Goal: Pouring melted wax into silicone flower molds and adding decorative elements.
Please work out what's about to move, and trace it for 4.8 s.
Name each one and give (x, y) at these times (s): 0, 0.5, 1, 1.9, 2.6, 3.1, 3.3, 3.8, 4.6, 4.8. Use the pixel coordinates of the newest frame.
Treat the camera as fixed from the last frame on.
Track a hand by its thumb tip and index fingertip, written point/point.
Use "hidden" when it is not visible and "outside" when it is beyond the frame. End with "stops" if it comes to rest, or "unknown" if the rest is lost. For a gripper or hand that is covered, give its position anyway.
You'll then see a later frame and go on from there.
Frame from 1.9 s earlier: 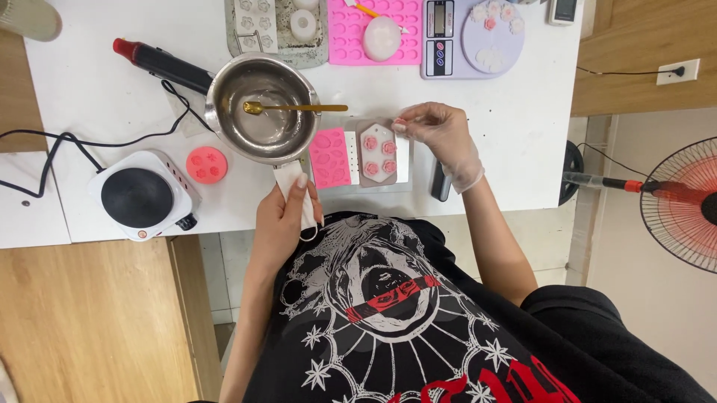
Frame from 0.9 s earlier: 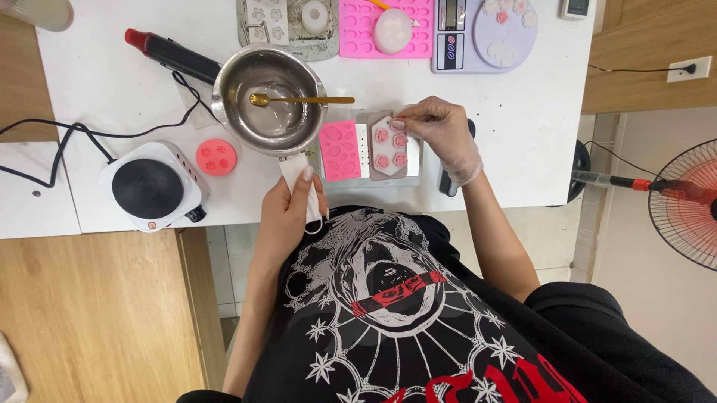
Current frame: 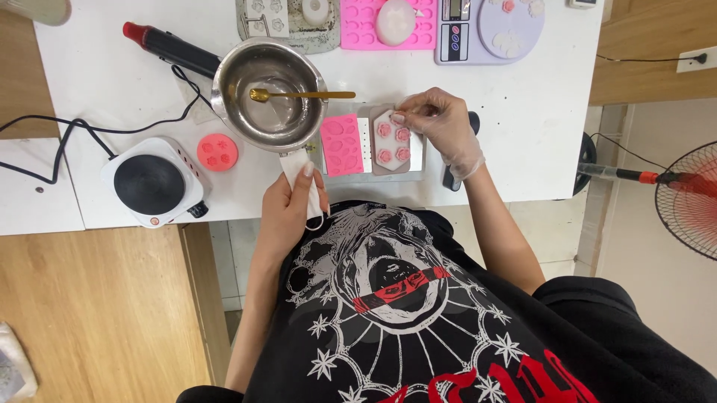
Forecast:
steel melting pot with white handle: (269, 94) (273, 93) (278, 92) (300, 98) (311, 108) (321, 110) (328, 104) (341, 106) (354, 110) (355, 113)
long gold spoon: (301, 95) (304, 93) (310, 92) (330, 99) (338, 111) (347, 114) (356, 106) (366, 111) (376, 118) (376, 120)
small white wax decoration: (395, 116) (397, 116) (398, 115) (400, 111) (413, 104) (468, 77) (488, 98) (450, 135) (439, 133) (438, 133)
left hand: (307, 167)/(320, 186) (310, 166)/(323, 184) (311, 165)/(325, 182) (325, 167)/(335, 187) (331, 176)/(338, 198) (338, 176)/(343, 198) (345, 169)/(350, 192) (351, 170)/(351, 194) (360, 176)/(359, 202) (360, 177)/(359, 205)
right hand: (397, 119)/(404, 110) (397, 118)/(402, 109) (396, 120)/(400, 97) (400, 115)/(404, 94) (416, 109)/(418, 89) (468, 82)/(458, 80) (490, 98)/(478, 100) (431, 151)/(452, 133) (423, 149)/(439, 131) (423, 149)/(439, 133)

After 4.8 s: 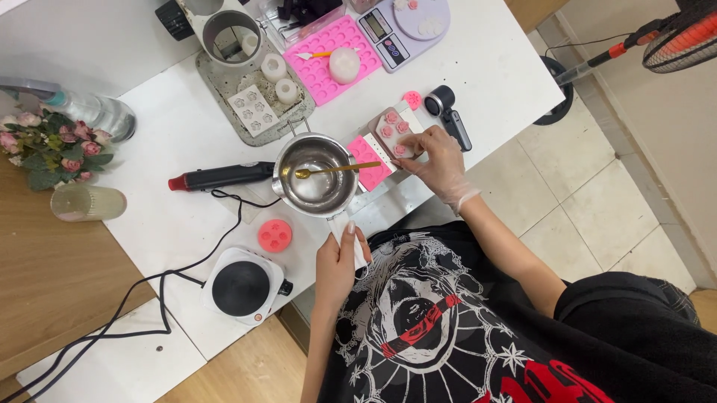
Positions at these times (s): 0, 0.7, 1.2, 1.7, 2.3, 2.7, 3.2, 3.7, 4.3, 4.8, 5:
steel melting pot with white handle: (317, 175) (315, 173) (295, 181) (290, 193) (286, 200) (295, 187) (295, 177) (293, 173) (282, 178) stops
long gold spoon: (337, 169) (336, 168) (318, 166) (311, 174) (307, 179) (317, 169) (329, 153) (339, 156) (398, 152) (388, 167) (381, 173)
small white wax decoration: (402, 143) (402, 143) (443, 55) (369, 106) (418, 2) hidden hidden hidden hidden hidden hidden
left hand: (349, 224)/(364, 245) (348, 224)/(365, 243) (343, 226)/(361, 240) (348, 230)/(367, 236) (348, 234)/(368, 240) (354, 224)/(374, 235) (350, 222)/(368, 236) (343, 223)/(357, 234) (331, 224)/(349, 239) stops
right hand: (397, 163)/(403, 142) (395, 167)/(402, 141) (444, 55)/(443, 50) (368, 111)/(354, 105) (409, 12)/outside (371, 168)/(343, 130) (367, 128)/(354, 130) (372, 129)/(359, 136) (439, 122)/(425, 133) (424, 152)/(417, 157) (414, 165)/(412, 169)

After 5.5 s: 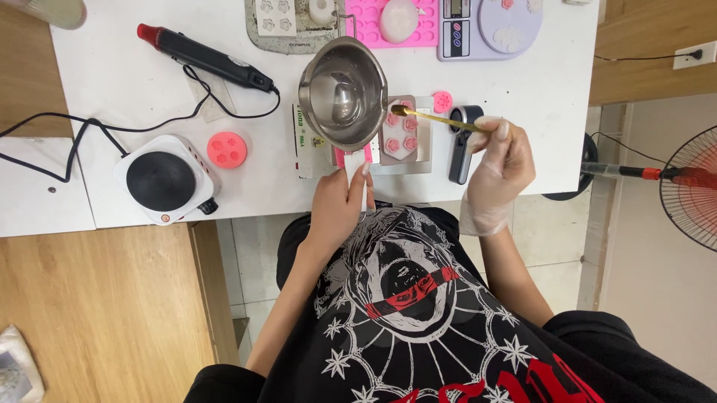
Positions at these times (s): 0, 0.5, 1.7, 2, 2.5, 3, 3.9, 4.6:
steel melting pot with white handle: (343, 93) (355, 95) (342, 94) (345, 95) (336, 104) (302, 123) (302, 117) (286, 116)
long gold spoon: (437, 119) (405, 117) (433, 139) (440, 126) (372, 100) (331, 113) (332, 109) (315, 113)
small pink wax rose: (506, 3) (506, 3) (506, 3) (506, 3) (506, 3) (499, 19) (517, 14) (392, 140)
left hand: (365, 168)/(366, 188) (372, 171)/(372, 189) (363, 166)/(365, 187) (364, 167)/(366, 188) (363, 175)/(372, 195) (346, 183)/(356, 201) (348, 180)/(359, 196) (328, 181)/(341, 201)
right hand: (502, 126)/(483, 126) (449, 113)/(435, 115) (472, 149)/(463, 150) (494, 135)/(480, 137) (461, 92)/(452, 80) (492, 23)/(508, 20) (508, 18)/(517, 13) (390, 152)/(391, 133)

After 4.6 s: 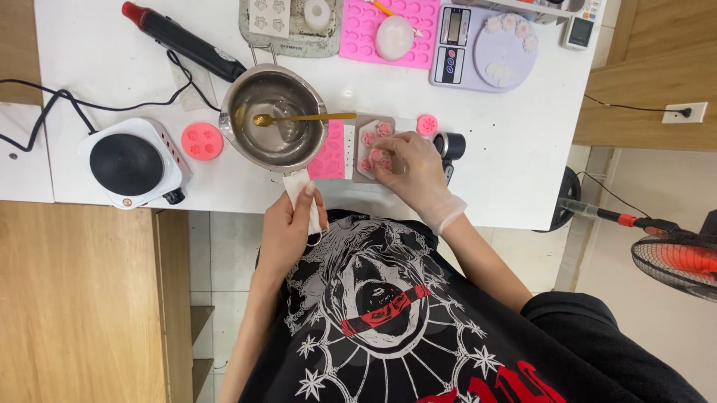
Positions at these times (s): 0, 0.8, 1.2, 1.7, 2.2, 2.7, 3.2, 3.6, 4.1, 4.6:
steel melting pot with white handle: (274, 118) (255, 118) (254, 118) (256, 118) (260, 118) (260, 117) (263, 116) (266, 116) (268, 115) (275, 108)
long gold spoon: (305, 118) (286, 118) (285, 119) (287, 119) (289, 118) (290, 118) (294, 118) (298, 117) (298, 117) (305, 111)
small pink wax rose: (378, 154) (369, 149) (368, 149) (367, 148) (367, 147) (369, 146) (371, 143) (373, 141) (373, 144) (401, 147)
left hand: (310, 187)/(320, 208) (291, 187)/(303, 209) (290, 187)/(302, 208) (291, 186)/(303, 210) (293, 186)/(305, 207) (292, 186)/(305, 206) (296, 186)/(307, 205) (298, 186)/(309, 206) (299, 186)/(309, 205) (303, 180)/(314, 201)
right hand: (374, 166)/(378, 147) (373, 157)/(378, 138) (387, 165)/(386, 151) (382, 160)/(378, 149) (382, 159)/(373, 146) (389, 164)/(375, 147) (379, 189)/(390, 179) (376, 188)/(393, 185) (378, 185)/(393, 185) (375, 188)/(390, 191)

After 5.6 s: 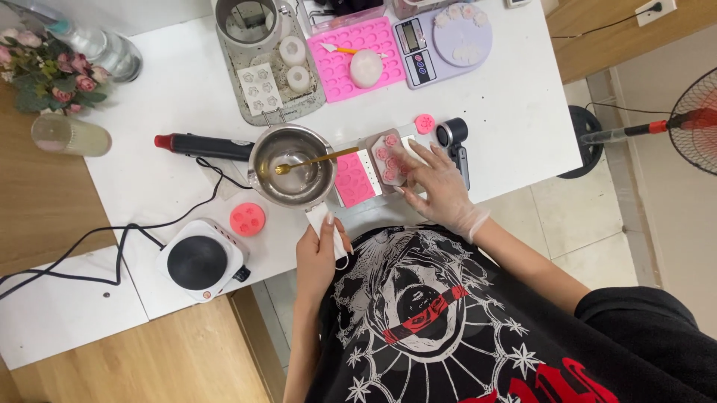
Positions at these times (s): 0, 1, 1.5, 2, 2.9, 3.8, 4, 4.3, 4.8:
steel melting pot with white handle: (292, 166) (199, 236) (226, 227) (356, 186) (336, 178) (269, 191) (212, 231) (167, 275) (170, 273)
long gold spoon: (317, 159) (231, 210) (256, 205) (378, 184) (388, 170) (421, 149) (423, 151) (417, 151) (413, 155)
left hand: (328, 216)/(341, 231) (265, 258)/(286, 266) (285, 261)/(305, 274) (381, 248)/(390, 270) (378, 235)/(386, 251) (324, 235)/(340, 247) (272, 259)/(292, 266) (228, 287)/(245, 287) (224, 284)/(240, 285)
right hand: (402, 192)/(413, 188) (415, 194)/(424, 187) (367, 221)/(368, 188) (400, 191)/(402, 162) (436, 150)/(419, 160) (476, 121)/(454, 138) (473, 124)/(452, 141) (468, 125)/(448, 143) (461, 135)/(445, 150)

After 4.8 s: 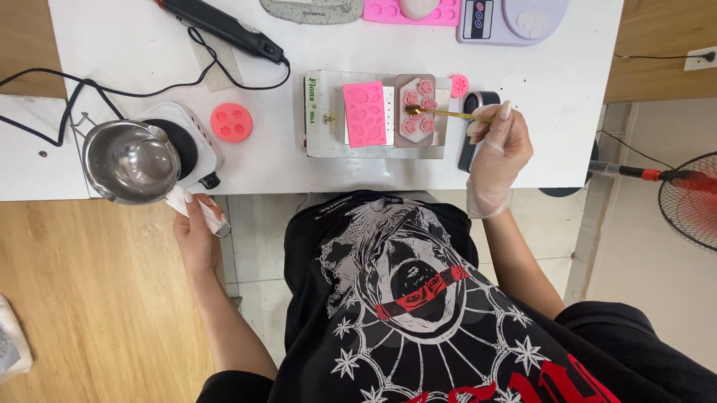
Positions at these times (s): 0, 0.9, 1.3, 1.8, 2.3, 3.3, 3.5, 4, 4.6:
long gold spoon: (448, 113) (430, 124) (442, 113) (185, 157) (158, 161) stops
small white wax leaf: hidden hidden hidden hidden hidden (521, 48) (515, 51) (514, 59) (405, 186)
left hand: (189, 195)/(208, 202) (181, 195)/(208, 200) (122, 234)/(152, 223) (103, 286)/(112, 277) (139, 245)/(149, 249) (306, 160)/(296, 161) (319, 154)/(305, 154) (381, 144)/(371, 137) (399, 185)/(397, 189)
right hand: (505, 108)/(480, 120) (455, 132)/(454, 139) (485, 118)/(473, 129) (225, 130)/(216, 140) (229, 170)/(215, 146) (521, 46)/(520, 60) (520, 48)/(521, 56) (522, 62)/(515, 49) (419, 185)/(417, 175)

